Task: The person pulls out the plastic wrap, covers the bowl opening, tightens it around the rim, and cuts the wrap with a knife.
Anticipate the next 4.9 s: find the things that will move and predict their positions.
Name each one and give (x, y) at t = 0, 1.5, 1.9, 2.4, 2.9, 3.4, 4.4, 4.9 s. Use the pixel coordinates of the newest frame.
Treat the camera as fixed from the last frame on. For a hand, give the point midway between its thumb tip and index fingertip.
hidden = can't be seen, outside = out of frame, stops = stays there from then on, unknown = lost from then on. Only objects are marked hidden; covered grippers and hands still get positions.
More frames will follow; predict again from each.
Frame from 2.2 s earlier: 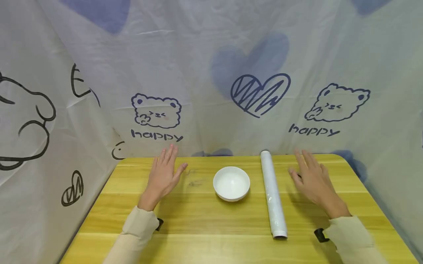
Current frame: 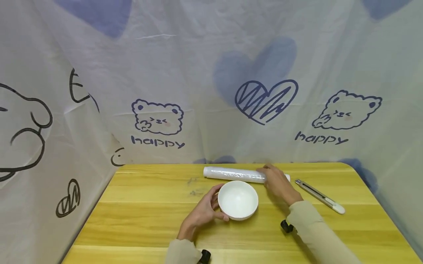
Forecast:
white bowl: (238, 200) (238, 192) stops
roll of plastic wrap: (246, 175) (238, 172) (238, 173) (239, 173) (239, 173) (240, 174) (239, 168) (238, 166)
left hand: (225, 197) (213, 174) (211, 172) (208, 170) (207, 167) (207, 167) (205, 155) (204, 149)
right hand: (258, 173) (261, 171) (262, 171) (264, 167) (266, 166) (261, 170) (263, 156) (264, 148)

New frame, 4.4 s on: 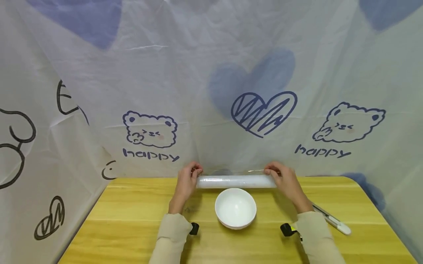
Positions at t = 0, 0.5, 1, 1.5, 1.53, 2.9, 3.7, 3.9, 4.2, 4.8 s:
roll of plastic wrap: (236, 181) (235, 179) (232, 179) (230, 180) (230, 180) (231, 188) stops
left hand: (201, 168) (199, 161) (197, 154) (194, 149) (194, 148) (192, 161) (195, 213) (196, 223) (197, 230) (205, 221)
right hand: (261, 169) (263, 161) (263, 154) (262, 149) (263, 148) (269, 162) (272, 210) (270, 224) (270, 233) (261, 225)

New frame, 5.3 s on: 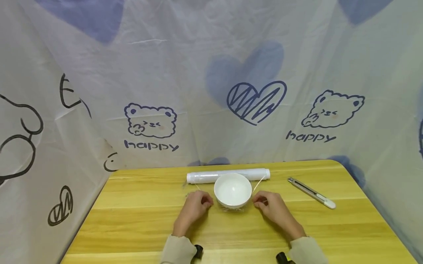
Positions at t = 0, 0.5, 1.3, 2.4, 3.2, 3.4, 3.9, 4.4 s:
white bowl: (233, 191) (233, 191) (232, 188) (233, 188) (222, 195) (220, 197) (218, 194) (218, 194)
roll of plastic wrap: (228, 175) (228, 175) (228, 175) (224, 175) (239, 189) (241, 195) (241, 200) (241, 201)
left hand: (210, 199) (211, 191) (212, 186) (227, 196) (213, 196) (213, 198) (210, 193) (210, 194)
right hand: (249, 198) (247, 190) (247, 182) (245, 167) (246, 192) (245, 197) (241, 197) (237, 192)

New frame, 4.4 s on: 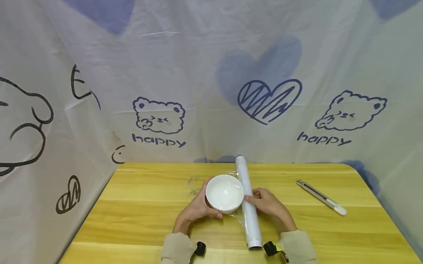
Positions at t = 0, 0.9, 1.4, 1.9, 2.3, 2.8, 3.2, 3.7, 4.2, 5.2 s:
roll of plastic wrap: (248, 202) (257, 194) (260, 194) (262, 194) (266, 199) (268, 201) stops
white utility knife: (321, 197) (321, 197) (321, 197) (321, 197) (321, 197) (321, 197) (321, 197) (321, 197) (320, 195) (313, 191)
right hand: (244, 192) (253, 182) (253, 183) (259, 183) (261, 188) (262, 190) (265, 190) (265, 191) (306, 182) (306, 187)

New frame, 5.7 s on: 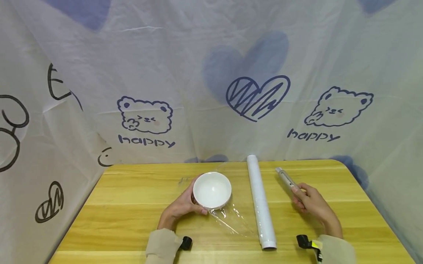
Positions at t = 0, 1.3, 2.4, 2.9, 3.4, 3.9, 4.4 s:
white utility knife: (293, 187) (275, 181) (252, 171) stops
left hand: (205, 190) (201, 169) (236, 160) (239, 160) stops
right hand: (286, 186) (269, 176) (249, 165) (249, 165) (249, 167) (249, 169) (249, 173)

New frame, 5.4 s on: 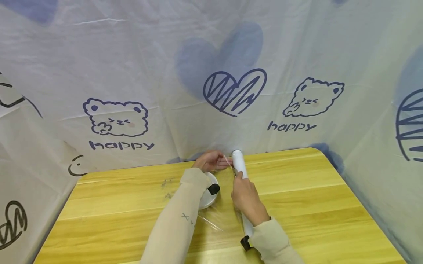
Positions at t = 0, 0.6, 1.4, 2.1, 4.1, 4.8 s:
white utility knife: (236, 175) (236, 183) (238, 195) (240, 210) (262, 247) (274, 187)
left hand: (225, 156) (225, 156) (226, 157) (227, 157) (218, 155) (183, 172)
right hand: (236, 178) (237, 186) (239, 199) (242, 212) (256, 244) (264, 183)

